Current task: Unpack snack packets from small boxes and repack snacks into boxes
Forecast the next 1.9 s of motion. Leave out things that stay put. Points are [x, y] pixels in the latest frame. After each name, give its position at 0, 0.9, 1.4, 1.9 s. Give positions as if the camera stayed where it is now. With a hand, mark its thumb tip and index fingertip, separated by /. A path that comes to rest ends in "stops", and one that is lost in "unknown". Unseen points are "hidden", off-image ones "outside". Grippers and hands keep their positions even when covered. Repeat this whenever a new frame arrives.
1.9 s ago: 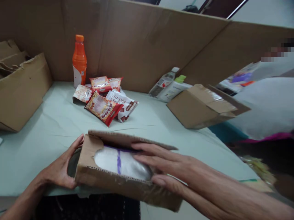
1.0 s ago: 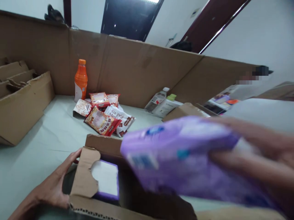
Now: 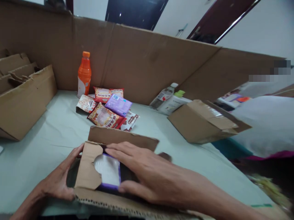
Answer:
small cardboard box with notched flaps: [126, 177] [125, 166] [124, 175] [70, 140]
purple tissue pack: [108, 171] [116, 78] [111, 90] [111, 90]
left hand: [84, 195]/[85, 143] [86, 193]/[86, 151] [85, 199]/[82, 147] [54, 167]/[27, 140]
right hand: [120, 193]/[104, 156] [114, 85]/[119, 73] [127, 105]/[124, 102] [123, 143]/[117, 142]

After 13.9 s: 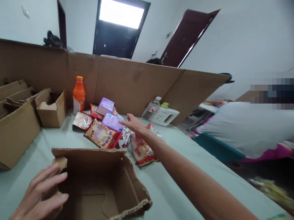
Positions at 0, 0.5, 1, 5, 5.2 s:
taped cardboard box: hidden [97, 186] [85, 200] [102, 185] [100, 188]
purple tissue pack: [113, 122] [111, 125] [115, 175] [76, 185] [76, 185]
purple tissue pack: [106, 106] [106, 106] [106, 106] [123, 169] [121, 185]
right hand: [120, 122]/[122, 118] [113, 123]/[120, 122] [140, 162]/[131, 131] [110, 156]/[116, 154] [96, 181]/[108, 175]

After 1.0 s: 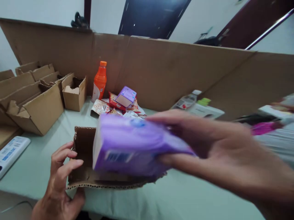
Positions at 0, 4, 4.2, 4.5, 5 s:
taped cardboard box: [103, 165] [118, 157] [117, 159] [117, 158] [113, 157]
purple tissue pack: [138, 147] [94, 154] stops
purple tissue pack: [126, 97] [147, 144] [141, 158] [135, 155] [123, 161]
left hand: [75, 180]/[81, 166] [79, 178]/[83, 163] [80, 177]/[83, 162] [81, 178]/[86, 163] [78, 172]/[85, 159]
right hand: [168, 140]/[163, 111] [132, 134]/[136, 135] [114, 153]/[125, 151] [107, 144]/[116, 143] [125, 157]/[120, 151]

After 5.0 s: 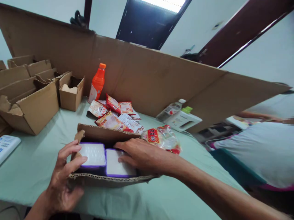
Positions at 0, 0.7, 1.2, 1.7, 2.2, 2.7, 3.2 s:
taped cardboard box: [113, 159] [116, 158] [113, 169] [111, 170] [113, 161] [112, 161] [109, 161]
left hand: [76, 174]/[86, 160] [74, 172]/[86, 158] [83, 196]/[89, 184] [83, 204]/[95, 186] [78, 167]/[84, 155] [80, 156]/[90, 148] [78, 156]/[89, 150]
right hand: [122, 159]/[117, 152] [162, 156]/[148, 153] [154, 182]/[144, 157] [144, 207]/[127, 169] [167, 178]/[157, 148] [134, 171]/[123, 156] [124, 196]/[108, 155]

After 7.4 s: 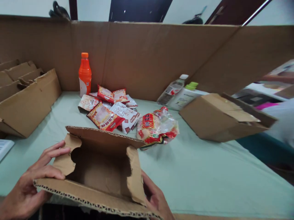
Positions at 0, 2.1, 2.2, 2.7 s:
small cardboard box with notched flaps: [101, 171] [107, 183] [114, 178] [109, 165]
red and clear snack bag: [157, 128] [116, 159] [111, 168] [102, 170]
left hand: [55, 183]/[63, 182] [50, 184]/[68, 185] [52, 183]/[68, 186] [53, 179]/[53, 163]
right hand: [130, 184]/[125, 165] [144, 153]/[136, 161] [133, 156]/[131, 168] [138, 154]/[125, 147]

